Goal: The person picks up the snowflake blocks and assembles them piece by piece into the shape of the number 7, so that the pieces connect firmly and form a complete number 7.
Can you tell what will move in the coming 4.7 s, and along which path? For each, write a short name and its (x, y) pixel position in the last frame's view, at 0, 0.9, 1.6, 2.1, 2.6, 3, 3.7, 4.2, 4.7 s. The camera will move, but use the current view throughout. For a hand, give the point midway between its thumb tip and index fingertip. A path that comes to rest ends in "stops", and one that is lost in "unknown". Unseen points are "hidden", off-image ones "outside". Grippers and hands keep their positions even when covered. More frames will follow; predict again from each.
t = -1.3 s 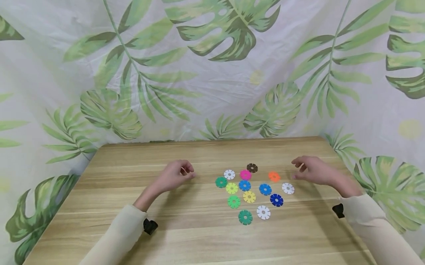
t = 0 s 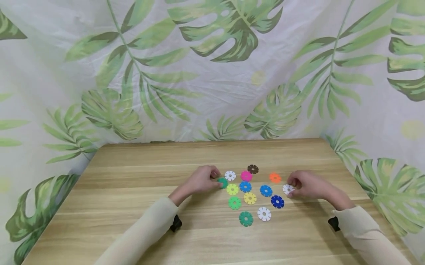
white snowflake block: (288, 190) (288, 189) (287, 188) (282, 184) (272, 175) (261, 175) (239, 175) (234, 179) (230, 179)
left hand: (214, 180) (215, 181) (210, 180) (208, 180) (207, 180) (204, 180) (207, 179) stops
right hand: (278, 190) (278, 190) (276, 187) (273, 181) (266, 173) (254, 173) (232, 175) (227, 179) (224, 180)

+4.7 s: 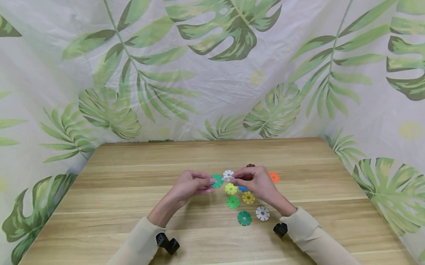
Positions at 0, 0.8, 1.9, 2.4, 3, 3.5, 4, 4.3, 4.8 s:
white snowflake block: (228, 179) (226, 179) (226, 182) (225, 183) stops
right hand: (223, 180) (221, 179) (221, 184) (232, 185) (258, 193) (266, 199) (265, 200) (265, 200) (265, 196)

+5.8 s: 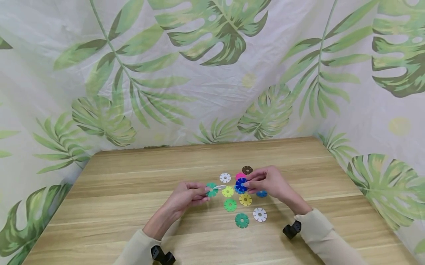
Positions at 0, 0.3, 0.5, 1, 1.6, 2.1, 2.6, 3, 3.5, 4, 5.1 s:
dark blue snowflake block: (242, 185) (235, 186) (233, 186) (230, 189) (230, 189) (229, 190) (226, 190) (228, 191) (226, 190) (225, 187) (225, 186)
right hand: (238, 182) (231, 183) (229, 183) (226, 185) (226, 186) (224, 188) (221, 188) (222, 189) (237, 176) (255, 172) (259, 178)

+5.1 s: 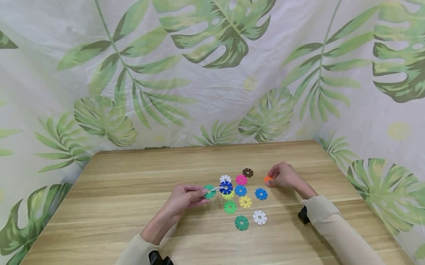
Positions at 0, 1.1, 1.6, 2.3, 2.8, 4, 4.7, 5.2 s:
orange snowflake block: (269, 180) (270, 181) (266, 179) (251, 176) (243, 180) (235, 185) stops
right hand: (259, 180) (262, 180) (258, 176) (246, 175) (238, 180) (231, 185) (228, 187) (228, 188)

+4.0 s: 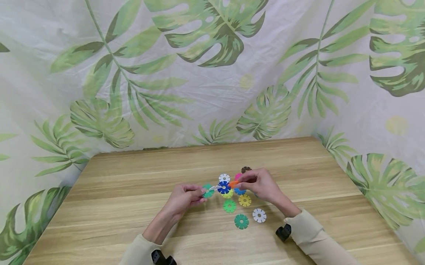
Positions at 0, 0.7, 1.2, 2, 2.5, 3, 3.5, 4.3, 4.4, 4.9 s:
light blue snowflake block: (261, 192) (261, 192) (261, 192) (261, 192) (260, 192) (260, 191) (261, 191) (259, 190) (256, 187) (249, 181)
right hand: (230, 184) (226, 186) (227, 187) (237, 179) (249, 189) (250, 190) (250, 190) (251, 186) (250, 184) (244, 179)

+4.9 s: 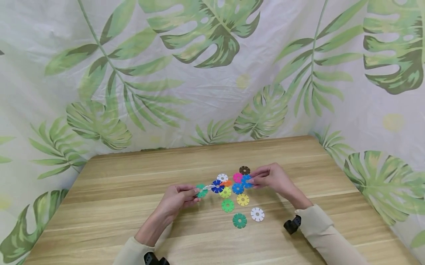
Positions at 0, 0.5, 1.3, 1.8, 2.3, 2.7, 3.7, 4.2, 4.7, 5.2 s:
teal green snowflake block: (201, 191) (202, 191) (201, 192) (202, 193) (202, 194) (203, 194) (204, 201) (203, 196) stops
white snowflake block: (209, 187) (210, 187) (209, 189) (210, 191) (210, 191) (211, 191) (206, 191) (203, 187) stops
dark blue snowflake block: (217, 187) (218, 187) (217, 189) (219, 191) (218, 191) (219, 191) (208, 184) (203, 180) stops
orange snowflake block: (226, 183) (227, 184) (226, 186) (227, 188) (226, 188) (227, 187) (211, 175) (203, 171) stops
light blue snowflake block: (248, 181) (240, 181) (235, 185) (236, 188) (235, 187) (236, 187) (213, 170) (203, 165) stops
left hand: (191, 188) (192, 189) (191, 190) (193, 192) (193, 192) (193, 193) (196, 203) (194, 198) stops
right hand: (242, 179) (235, 178) (231, 182) (231, 184) (229, 184) (229, 183) (241, 194) (248, 213) stops

